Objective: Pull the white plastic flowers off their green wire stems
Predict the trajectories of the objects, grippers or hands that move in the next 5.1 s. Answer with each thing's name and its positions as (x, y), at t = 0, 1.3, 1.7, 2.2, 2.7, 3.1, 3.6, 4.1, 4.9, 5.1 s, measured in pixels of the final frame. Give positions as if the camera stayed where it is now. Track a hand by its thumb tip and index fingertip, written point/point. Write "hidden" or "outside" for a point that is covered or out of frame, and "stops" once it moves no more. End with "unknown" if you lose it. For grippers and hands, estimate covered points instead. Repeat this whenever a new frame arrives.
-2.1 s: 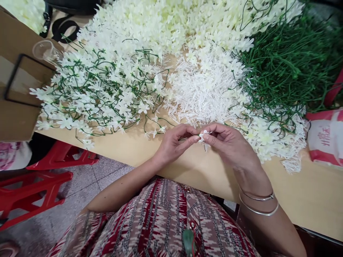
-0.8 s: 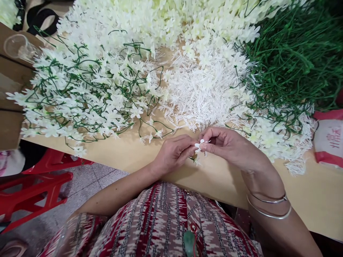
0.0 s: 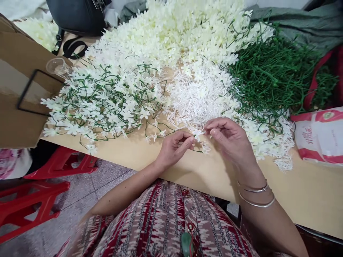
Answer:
small white plastic flower: hidden hidden hidden (237, 114) (207, 131) (203, 132) (197, 128) (201, 128) stops
right hand: (207, 131)/(207, 130) (242, 113)/(239, 115) (233, 115)/(230, 115) (234, 116)/(233, 115) (208, 133)/(208, 133) (209, 133)/(209, 132) (204, 141)/(204, 146) (211, 131)/(210, 131) (203, 129)/(209, 120) (203, 129)/(204, 126)

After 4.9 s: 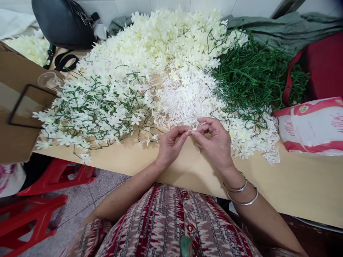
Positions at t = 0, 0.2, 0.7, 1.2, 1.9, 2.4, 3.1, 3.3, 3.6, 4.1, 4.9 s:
curved green wire stem: hidden hidden hidden hidden hidden (211, 105) (191, 133) (192, 135) (192, 138) (191, 140) (191, 142)
small white plastic flower: (192, 131) (193, 130) (190, 131) (191, 131) (257, 104) (245, 106) (201, 126) (200, 128) (196, 131) stops
left hand: (190, 133)/(191, 132) (189, 133)/(191, 130) (186, 134)/(189, 131) (188, 135)/(190, 131) (211, 115)/(214, 112) (204, 108)/(202, 106) (188, 129)/(190, 125) (188, 131)/(193, 128) (189, 131)/(192, 131) (190, 132)/(192, 135) (191, 133)/(192, 137)
right hand: (192, 131)/(197, 122) (193, 131)/(193, 128) (190, 132)/(191, 133) (193, 131)/(192, 133) (256, 104)/(262, 109) (242, 109)/(251, 112) (200, 127)/(204, 127) (198, 129)/(200, 128) (194, 133)/(196, 131) (195, 133)/(197, 131) (193, 134)/(195, 133)

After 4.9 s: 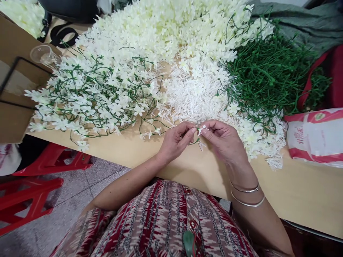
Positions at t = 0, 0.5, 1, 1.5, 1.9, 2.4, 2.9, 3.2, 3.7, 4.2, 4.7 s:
curved green wire stem: (195, 138) (196, 138) (197, 137) (199, 140) (198, 138) (196, 138) (200, 142) (198, 140) (195, 140) (198, 153) (195, 157)
left hand: (198, 130)/(197, 134) (198, 130)/(196, 136) (199, 130)/(197, 137) (199, 130)/(196, 137) (200, 131)/(198, 138) (200, 132)/(198, 139) (200, 131)/(201, 135) (200, 132)/(200, 138) (196, 128)/(195, 135) (198, 150)/(197, 152) (210, 127)/(209, 125)
right hand: (199, 131)/(201, 130) (197, 130)/(200, 130) (197, 131)/(201, 131) (199, 131)/(201, 128) (198, 133)/(201, 131) (198, 130)/(200, 132) (204, 127)/(201, 125) (201, 130)/(202, 130) (209, 130)/(213, 127) (210, 138)/(211, 142) (236, 118)/(235, 116)

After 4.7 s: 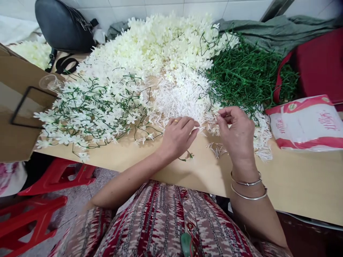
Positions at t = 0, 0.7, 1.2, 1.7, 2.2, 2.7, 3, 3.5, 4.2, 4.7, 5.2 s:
curved green wire stem: (185, 158) (185, 158) (185, 158) (185, 158) (185, 158) (185, 158) (185, 158) (187, 159) (188, 139) (190, 146) hidden
small white plastic flower: hidden (200, 113) (200, 115) (200, 116) (202, 115) (201, 118) (208, 115) (208, 116) (202, 119) (201, 119) (204, 117)
left hand: (196, 128)/(197, 126) (200, 110)/(197, 112) (200, 113)/(196, 117) (200, 114)/(198, 119) (202, 117)/(199, 119) (198, 121)/(198, 121) (190, 147)/(191, 144) (194, 153)/(195, 153) (189, 143)/(185, 142) (190, 146)/(187, 147) (189, 145)/(192, 143)
right hand: (218, 118)/(217, 116) (211, 116)/(212, 116) (203, 118)/(202, 119) (201, 119)/(201, 120) (202, 119)/(202, 119) (204, 119)/(204, 119) (208, 117)/(211, 116) (208, 117)/(211, 116) (202, 120)/(205, 119) stops

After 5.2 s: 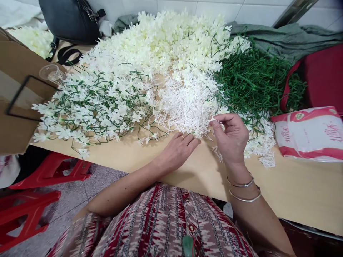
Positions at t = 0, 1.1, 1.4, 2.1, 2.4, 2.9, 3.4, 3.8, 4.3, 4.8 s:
small white plastic flower: (212, 120) (198, 134) (200, 133) (197, 135) (195, 135) (195, 134) (196, 135) (194, 135) (193, 134) (194, 131)
left hand: (194, 147)/(196, 145) (192, 133)/(192, 134) (192, 134)/(193, 134) (193, 135)/(192, 137) (193, 137)/(191, 138) (192, 136)/(191, 138) (193, 137)/(195, 135) (193, 136)/(193, 138) (193, 136)/(193, 139) (192, 134)/(192, 134)
right hand: (212, 122)/(214, 120) (197, 134)/(197, 134) (198, 133)/(198, 132) (196, 136)/(196, 135) (193, 136)/(195, 136) (191, 135)/(195, 134) (194, 135)/(197, 134) (192, 135)/(196, 136) (190, 133)/(195, 136) (201, 129)/(200, 127)

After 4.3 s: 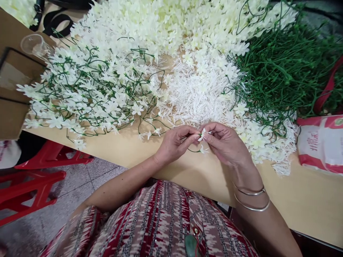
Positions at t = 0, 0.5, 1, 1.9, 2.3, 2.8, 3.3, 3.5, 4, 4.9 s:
thin green wire stem: hidden hidden hidden hidden hidden hidden hidden (224, 86) (201, 121) hidden
thin white plastic stamen: hidden hidden hidden hidden hidden (224, 119) (219, 120) (216, 120) (229, 120) (221, 121)
right hand: (200, 134)/(204, 136) (215, 130)/(211, 126) (239, 121)/(235, 122) (204, 128)/(203, 133) (203, 128)/(203, 134) (224, 121)/(221, 121) (222, 124)/(213, 124) (221, 124)/(211, 122) (235, 123)/(226, 121) (222, 123)/(223, 126)

